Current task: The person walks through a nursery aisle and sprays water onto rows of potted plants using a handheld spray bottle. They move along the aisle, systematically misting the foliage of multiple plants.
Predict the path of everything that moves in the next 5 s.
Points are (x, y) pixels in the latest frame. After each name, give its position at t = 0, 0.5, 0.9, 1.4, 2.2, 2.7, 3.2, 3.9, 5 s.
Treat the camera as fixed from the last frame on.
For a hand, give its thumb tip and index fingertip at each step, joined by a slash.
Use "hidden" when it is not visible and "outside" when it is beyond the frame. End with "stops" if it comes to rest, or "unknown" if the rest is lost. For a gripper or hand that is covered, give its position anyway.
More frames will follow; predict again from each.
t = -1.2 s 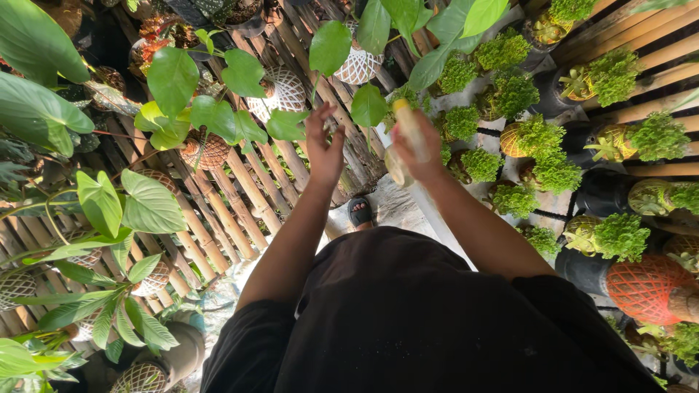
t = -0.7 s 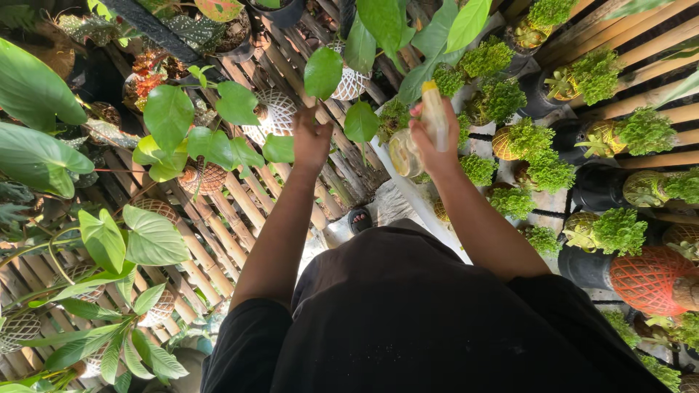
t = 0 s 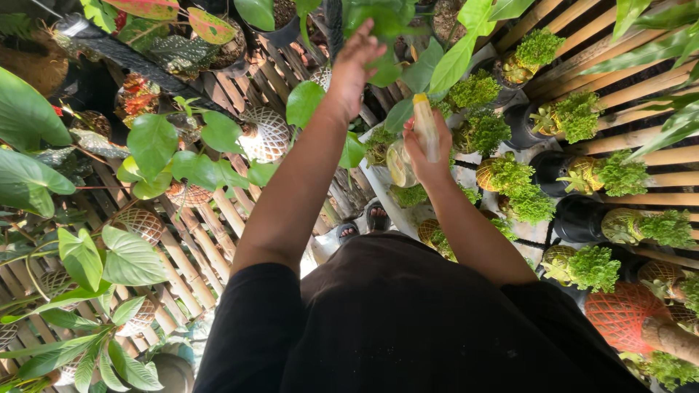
clear spray bottle with yellow nozzle: (415, 142) (409, 144) (398, 169) (400, 199) (411, 114) (412, 134) (442, 147) (433, 163) (483, 88)
left hand: (375, 47)/(368, 23) (341, 71)/(345, 57) (332, 123)/(325, 112) (348, 156)/(347, 153) (329, 174)/(331, 171) (336, 185)/(339, 180) (348, 182)/(351, 177) (347, 186)/(350, 182) (344, 191)/(348, 188)
right hand: (405, 134)/(412, 112) (396, 137)/(399, 123) (387, 166)/(387, 146) (393, 202)/(393, 189) (400, 104)/(404, 87) (405, 126)/(410, 103) (437, 140)/(447, 122) (426, 148)/(432, 135) (479, 70)/(495, 49)

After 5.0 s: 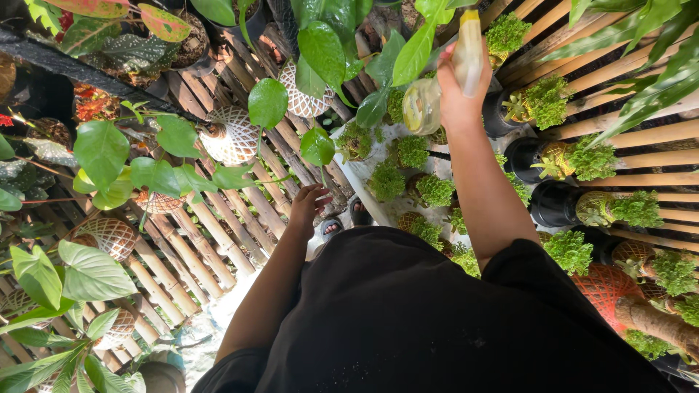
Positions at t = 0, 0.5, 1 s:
clear spray bottle with yellow nozzle: (446, 79) (440, 69) (442, 57)
left hand: (318, 189)/(322, 185) (350, 169)/(350, 158) (420, 100)/(406, 38)
right hand: (441, 60)/(455, 38) (435, 46)/(458, 6) (428, 42)/(448, 20)

